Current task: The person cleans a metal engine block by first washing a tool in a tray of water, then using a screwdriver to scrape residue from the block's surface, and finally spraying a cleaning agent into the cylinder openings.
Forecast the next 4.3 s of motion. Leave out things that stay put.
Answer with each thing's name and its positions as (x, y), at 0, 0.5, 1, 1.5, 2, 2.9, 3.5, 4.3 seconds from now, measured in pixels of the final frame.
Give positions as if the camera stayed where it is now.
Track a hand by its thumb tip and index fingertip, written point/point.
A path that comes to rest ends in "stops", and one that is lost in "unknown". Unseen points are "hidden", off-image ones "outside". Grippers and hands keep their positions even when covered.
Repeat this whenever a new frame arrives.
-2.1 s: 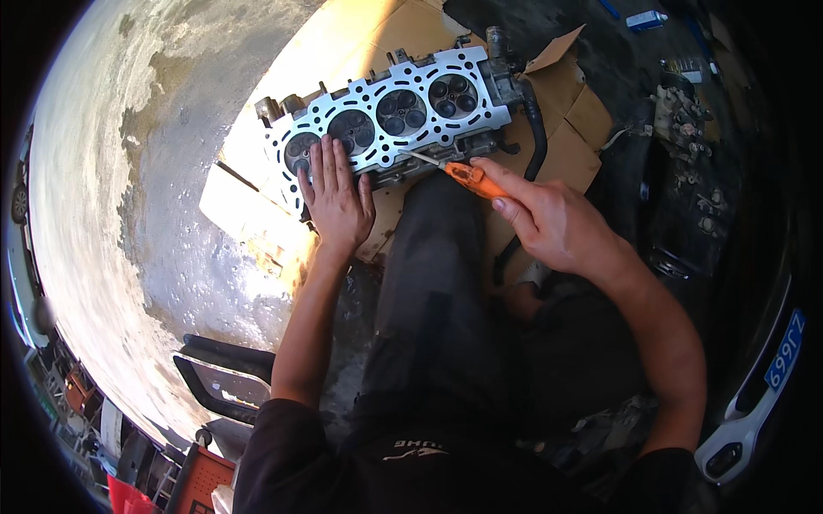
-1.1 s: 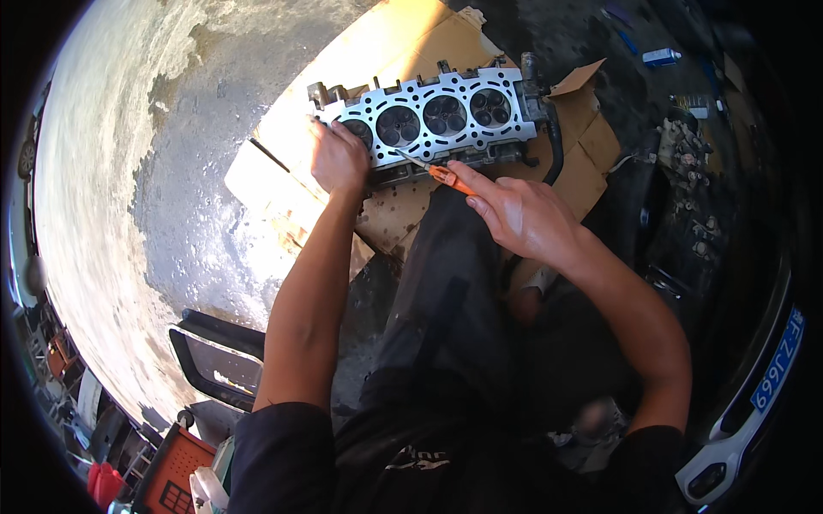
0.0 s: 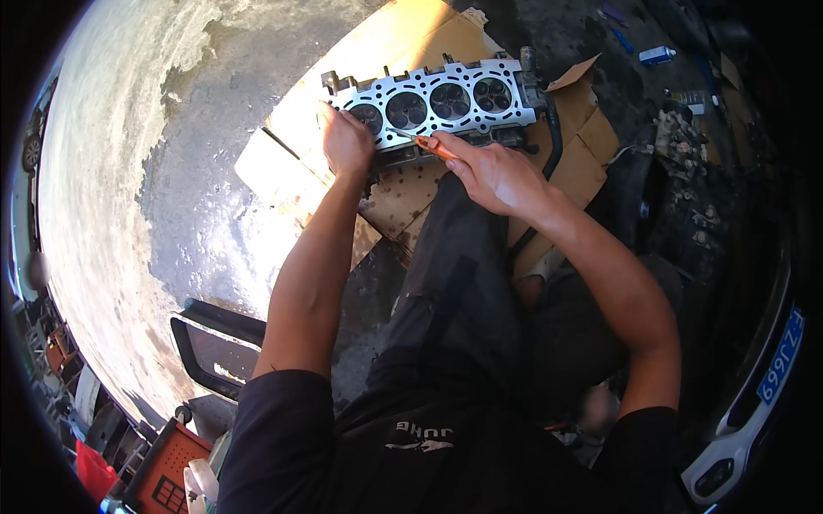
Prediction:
orange air blow gun: (433, 146) (428, 143) (428, 143) (422, 114) (418, 113) (366, 114) (348, 134) (399, 116)
left hand: (345, 111)/(324, 105) (344, 114)/(325, 106) (344, 115)/(324, 106) (347, 114)/(325, 106) (347, 112)/(326, 105) (347, 112)/(325, 104) (346, 110)/(341, 111) (360, 107)/(327, 102)
right hand: (456, 163)/(440, 131) (449, 157)/(435, 130) (451, 157)/(435, 125) (440, 128)/(427, 103) (433, 124)/(423, 105) (381, 123)/(379, 106) (377, 161)/(359, 125) (419, 128)/(412, 104)

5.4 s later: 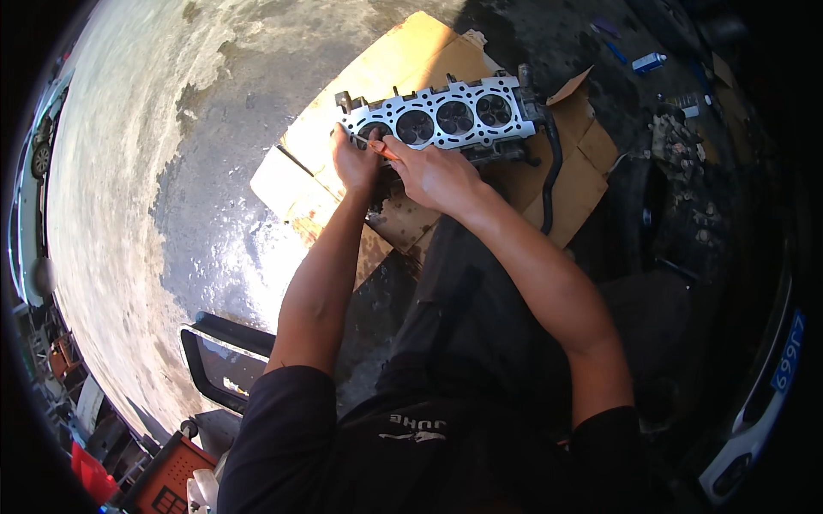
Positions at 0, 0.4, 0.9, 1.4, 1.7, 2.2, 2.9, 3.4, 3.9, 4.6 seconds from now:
orange air blow gun: (383, 149) (392, 161) (396, 182) (401, 159) (400, 167) (505, 115) (541, 128) (545, 108) (554, 129) (537, 106)
left hand: (377, 132)/(342, 127) (366, 142)/(337, 126) (345, 156)/(342, 145) (356, 155)/(343, 136) (361, 158)/(347, 135) (442, 125)/(435, 95) (456, 116)/(448, 88) (462, 118)/(451, 89) (472, 126)/(452, 90) (480, 130)/(455, 89)
right hand: (399, 165)/(390, 142) (410, 179)/(400, 153) (414, 195)/(403, 172) (416, 179)/(404, 151) (415, 180)/(405, 157) (519, 127)/(513, 105) (548, 141)/(543, 121) (554, 129)/(550, 108) (562, 145)/(557, 121) (546, 121)/(542, 101)

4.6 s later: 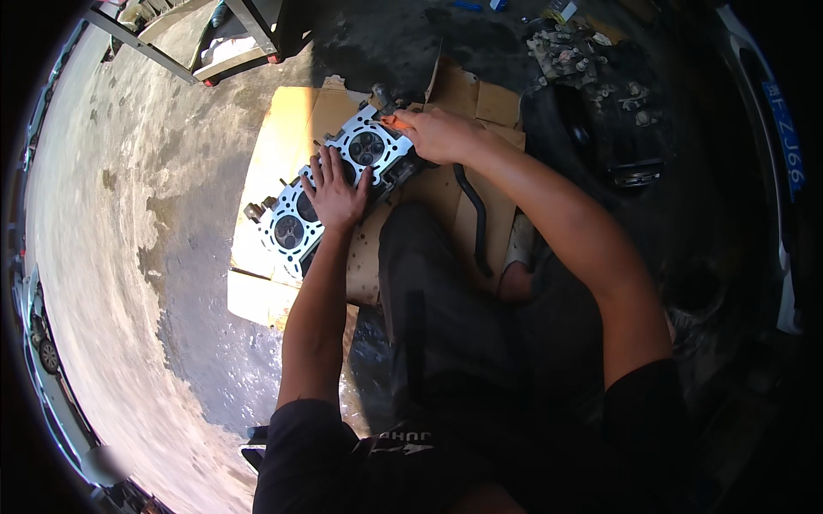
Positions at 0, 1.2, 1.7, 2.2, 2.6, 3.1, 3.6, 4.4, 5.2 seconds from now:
orange air blow gun: (395, 122) (418, 153) (401, 169) (397, 172) (390, 163) (382, 168) (378, 162) (378, 172) (366, 161)
right hand: (408, 131)/(399, 113) (436, 159)/(421, 138) (421, 174)/(402, 157) (415, 180)/(397, 164) (409, 172)/(393, 152) (400, 174)/(385, 156) (395, 171)/(382, 153) (396, 176)/(383, 160) (385, 171)/(371, 150)

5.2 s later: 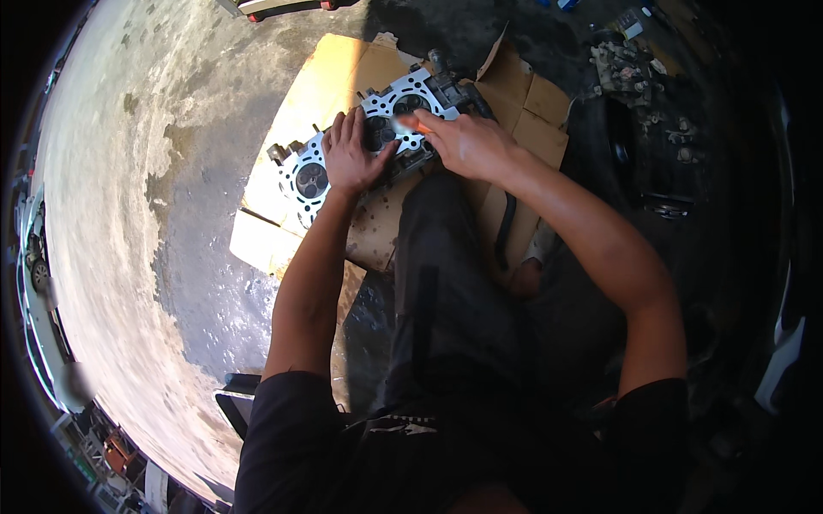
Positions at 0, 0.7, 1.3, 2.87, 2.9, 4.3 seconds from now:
orange air blow gun: (414, 123) (420, 125) (419, 114) (357, 223) (356, 217) (412, 192)
blue and white spray can: (567, 4) (567, 4) (567, 4) outside outside (532, 154)
left hand: (397, 144)/(360, 109) (398, 142)/(364, 107) (483, 132)/(458, 105) (366, 206)/(368, 207) (366, 203)/(367, 203) (429, 199)/(413, 200)
right hand: (431, 138)/(421, 113) (438, 143)/(424, 112) (455, 139)/(444, 104) outside outside (532, 191)/(544, 118)

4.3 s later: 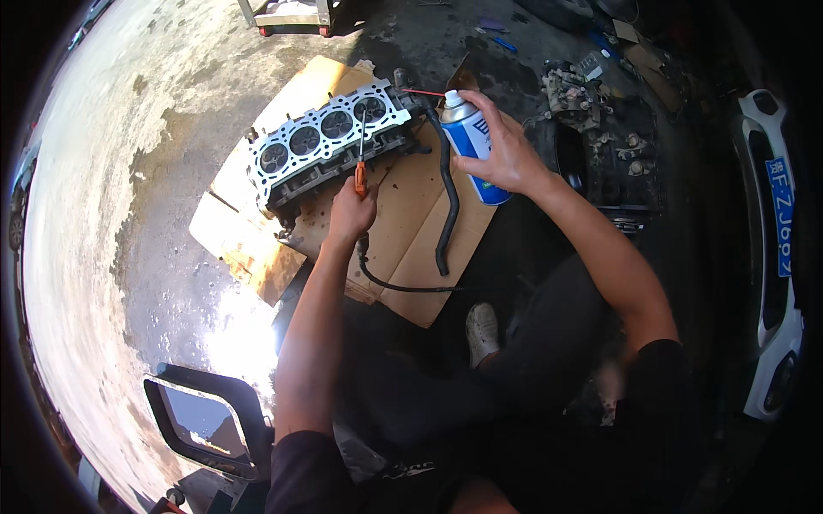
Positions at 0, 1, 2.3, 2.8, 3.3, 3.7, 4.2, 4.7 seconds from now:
orange air blow gun: (361, 180) (376, 157) (400, 162) (383, 149) (376, 137) (365, 144) (350, 160) (360, 146)
blue and white spray can: (473, 148) (441, 150) (465, 166) (453, 155) (443, 139) (434, 147) (412, 150) (430, 139)
left hand: (376, 186)/(362, 190) (390, 165)/(383, 178) (414, 178)/(409, 191) (401, 163)/(397, 177) (393, 148)/(390, 162) (384, 153)/(383, 166) (364, 173)/(357, 182) (374, 163)/(370, 171)
right hand: (462, 156)/(471, 90) (425, 155)/(408, 112) (448, 161)/(435, 113) (437, 154)/(426, 109) (427, 138)/(420, 91) (414, 144)/(406, 96) (393, 146)/(380, 102) (410, 140)/(401, 95)

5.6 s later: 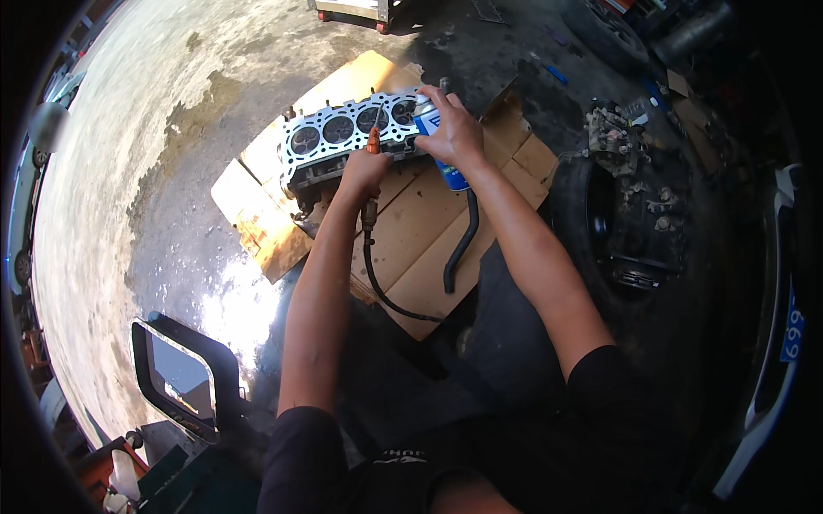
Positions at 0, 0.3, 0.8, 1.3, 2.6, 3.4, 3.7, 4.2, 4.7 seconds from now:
orange air blow gun: (373, 143) (361, 147) (372, 177) (399, 176) (376, 186) (376, 199) (413, 205) (407, 192) (393, 197)
blue and white spray can: (440, 143) (437, 149) (440, 172) (459, 191) (426, 185) (423, 188) (461, 211) (464, 215) (435, 217)
left hand: (388, 158)/(379, 169) (380, 163)/(371, 173) (389, 190)/(383, 203) (413, 191)/(406, 203) (388, 194)/(386, 211) (395, 209)/(395, 227) (422, 219)/(420, 234) (419, 211)/(419, 221) (403, 213)/(407, 223)
right hand: (423, 138)/(425, 91) (418, 144)/(417, 97) (424, 174)/(411, 127) (444, 181)/(437, 134) (409, 181)/(397, 135) (405, 191)/(391, 147) (441, 202)/(438, 154) (446, 213)/(444, 167) (419, 212)/(418, 166)

